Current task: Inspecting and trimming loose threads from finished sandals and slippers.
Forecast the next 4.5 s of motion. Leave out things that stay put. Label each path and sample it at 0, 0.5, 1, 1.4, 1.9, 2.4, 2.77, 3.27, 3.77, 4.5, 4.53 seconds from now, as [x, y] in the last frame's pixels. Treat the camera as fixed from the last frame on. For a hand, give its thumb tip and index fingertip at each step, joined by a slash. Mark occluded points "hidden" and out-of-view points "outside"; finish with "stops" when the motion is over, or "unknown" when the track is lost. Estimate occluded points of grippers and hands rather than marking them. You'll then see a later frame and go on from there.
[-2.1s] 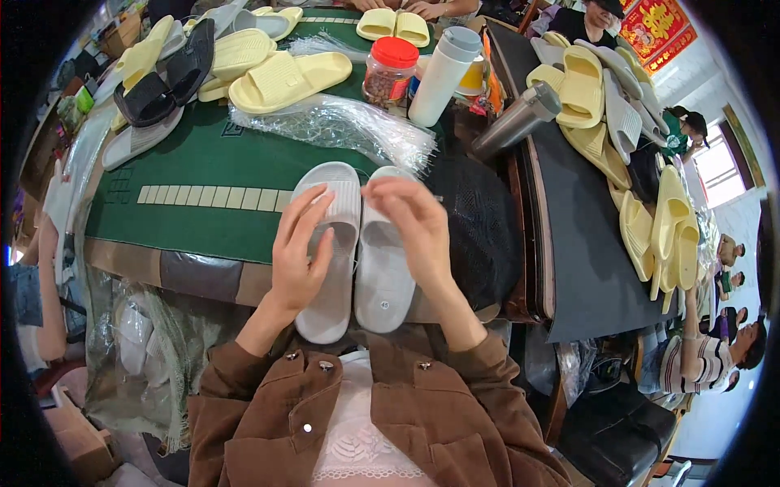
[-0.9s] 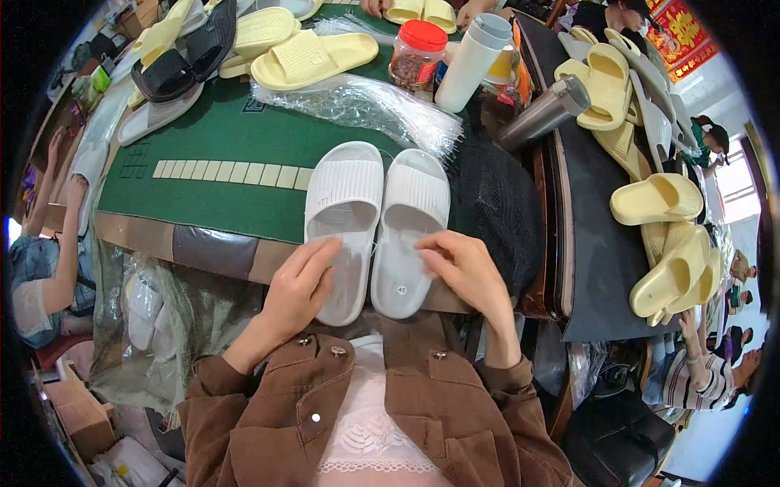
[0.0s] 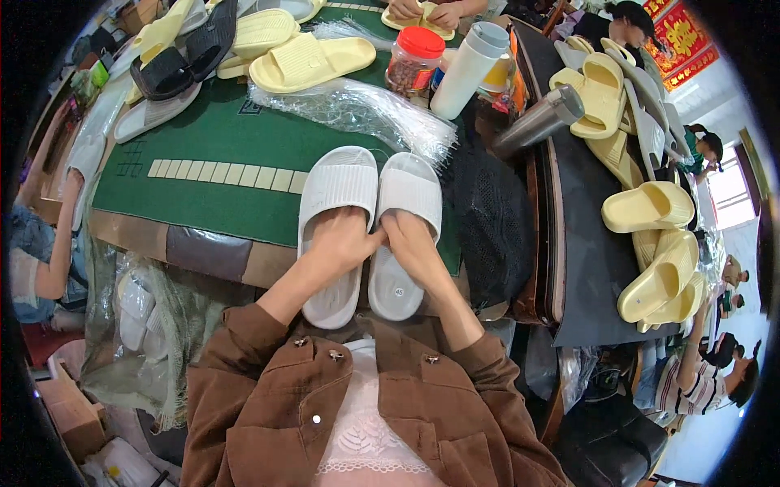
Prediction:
thin clear plastic loop tie: [378, 231] [382, 196] [387, 163] [376, 151] [366, 153] [378, 137] [385, 140] [381, 138] stops
left hand: [385, 235]/[357, 213] [385, 228]/[359, 215] [386, 225]/[361, 211] [386, 227]/[362, 205] [387, 229]/[361, 208] [363, 162]/[369, 143] [381, 146]/[384, 144] [372, 139]/[372, 140] [372, 142]/[371, 143] stops
right hand: [385, 217]/[387, 227] [426, 185]/[417, 176] [389, 157]/[395, 156] [377, 136]/[377, 133] [364, 139]/[361, 142] [391, 132]/[387, 138] [395, 135]/[392, 139] [388, 140]/[387, 134] [385, 143]/[382, 135] stops

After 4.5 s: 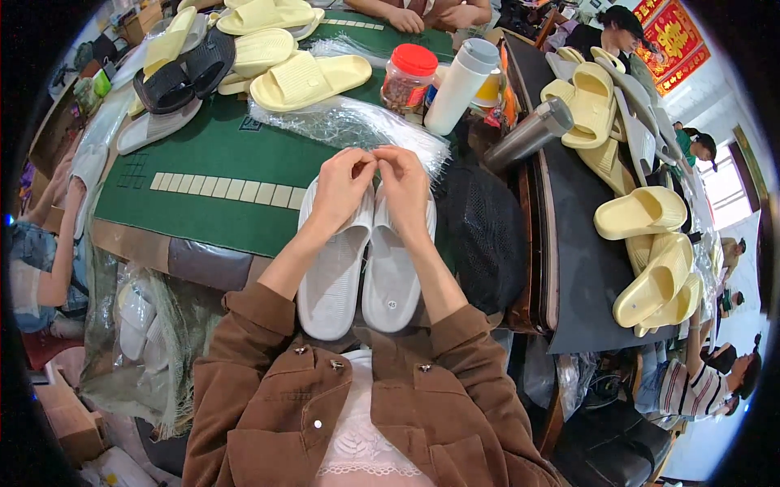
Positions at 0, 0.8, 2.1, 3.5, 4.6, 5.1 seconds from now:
right hand: [382, 160]/[377, 155] [380, 160]/[381, 156] [381, 162]/[378, 154] [385, 163]/[382, 154] [377, 160]/[378, 157] [405, 149]/[402, 146]

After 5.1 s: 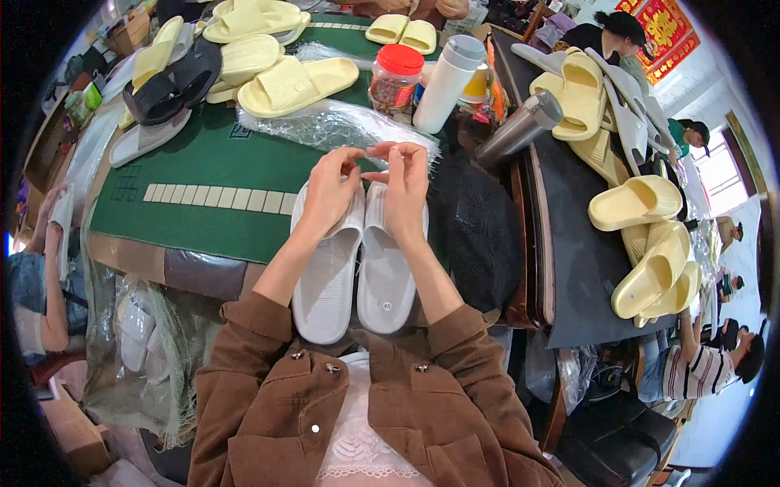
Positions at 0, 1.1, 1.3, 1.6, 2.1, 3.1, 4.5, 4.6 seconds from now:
light grey slide slipper: [327, 258] [327, 258] [327, 258] [327, 258] [327, 258] [327, 246] [106, 239] [106, 239]
light grey slide slipper with size sticker: [390, 256] [390, 256] [390, 256] [390, 256] [390, 256] [394, 249] [130, 207] [131, 207]
pale yellow slide slipper: [635, 203] [635, 203] [635, 203] [635, 198] [641, 197] [563, 247] [357, 219] [338, 227]
pale yellow slide slipper with size sticker: [651, 270] [651, 270] [658, 267] [637, 239] [640, 247] [583, 287] [426, 236] [405, 238]
left hand: [356, 167]/[360, 155] [351, 161]/[357, 150] [352, 163]/[358, 150] [354, 163]/[359, 150] [352, 164]/[358, 150] [379, 280]/[378, 241] [158, 206]/[143, 186] [182, 203]/[168, 181]
right hand: [394, 149]/[392, 147] [653, 272]/[661, 262] [644, 252]/[658, 238] [628, 217]/[641, 199] [633, 209]/[652, 209] [580, 257]/[587, 244] [378, 227]/[391, 198] [356, 229]/[368, 199]

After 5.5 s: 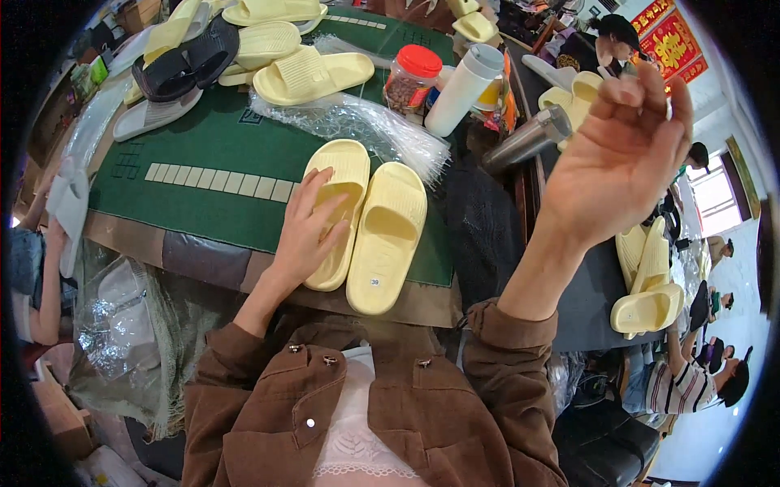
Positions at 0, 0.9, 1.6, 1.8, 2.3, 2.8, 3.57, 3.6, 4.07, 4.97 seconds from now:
thin clear plastic loop tie: hidden hidden hidden hidden hidden hidden [435, 193] [437, 193] [437, 177] [450, 169]
left hand: [341, 224]/[342, 197] [326, 225]/[336, 204] [316, 215]/[328, 196] [312, 216]/[324, 196] [316, 222]/[327, 204] [302, 228]/[317, 212] [307, 226]/[320, 209] [308, 227]/[322, 210] [322, 236]/[334, 216] [344, 242]/[341, 205]
right hand: [679, 135]/[665, 81] [414, 182]/[434, 160] [413, 171]/[425, 159] [412, 171]/[418, 161] [430, 179]/[438, 165] [435, 189]/[428, 175] [420, 181]/[416, 169] [422, 180]/[416, 168] [426, 173]/[419, 167] [432, 167]/[435, 155]

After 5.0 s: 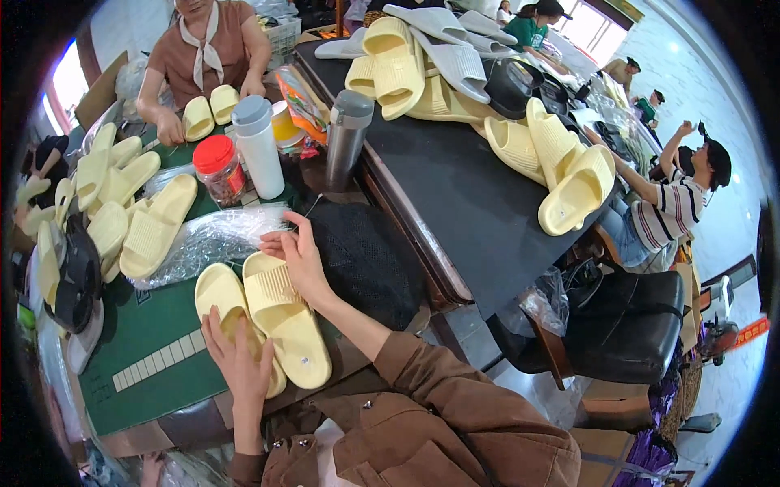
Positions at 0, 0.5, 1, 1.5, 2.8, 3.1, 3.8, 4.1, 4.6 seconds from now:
pale yellow slide slipper: [235, 326] [235, 326] [235, 326] [235, 326] [235, 326] [235, 326] [252, 331] [252, 332] [265, 341]
pale yellow slide slipper with size sticker: [285, 319] [285, 319] [285, 319] [285, 319] [285, 319] [285, 319] [302, 318] [296, 325] [312, 340]
thin clear plastic loop tie: [300, 220] [262, 254] [260, 248] [266, 255] [308, 346] [291, 334] [280, 324] [280, 330] [257, 263]
left hand: [266, 343]/[241, 320] [277, 346]/[251, 320] [278, 344]/[254, 323] [259, 344]/[243, 323] [274, 368]/[273, 354] [294, 361]/[259, 329] [284, 322]/[257, 302] [284, 318]/[259, 301] [301, 330]/[278, 317]
right hand: [284, 232]/[280, 218] [265, 253]/[255, 260] [271, 249]/[256, 245] [275, 251]/[263, 254] [340, 342]/[339, 343] [315, 334]/[311, 320] [275, 323]/[285, 320] [286, 344]/[282, 325] [261, 257]/[262, 249]

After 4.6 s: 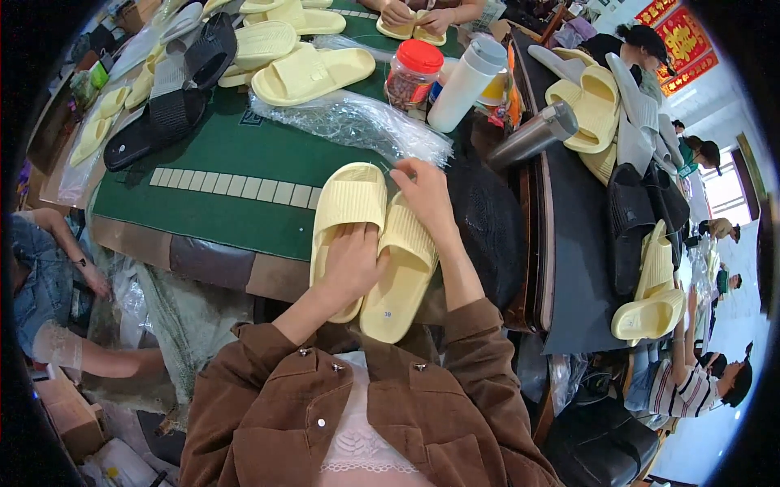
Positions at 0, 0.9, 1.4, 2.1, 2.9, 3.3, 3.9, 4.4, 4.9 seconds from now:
thin clear plastic loop tie: [390, 170] [361, 169] [378, 154] [383, 160] [380, 155] [379, 161] [378, 160] [387, 164] [392, 165]
left hand: [384, 253]/[371, 228] [378, 253]/[366, 229] [371, 258]/[354, 232] [375, 163]/[379, 157] [372, 163]/[371, 165] [373, 164]/[374, 165] [374, 164]/[375, 161] [381, 168]/[382, 163] [380, 169]/[383, 164]
right hand: [399, 168]/[402, 163] [370, 176]/[365, 170] [380, 168]/[379, 164] [392, 161]/[392, 159] [390, 162]/[386, 156] [386, 164]/[383, 158] [385, 166]/[383, 161] [387, 169]/[388, 165] [402, 163]/[395, 156]

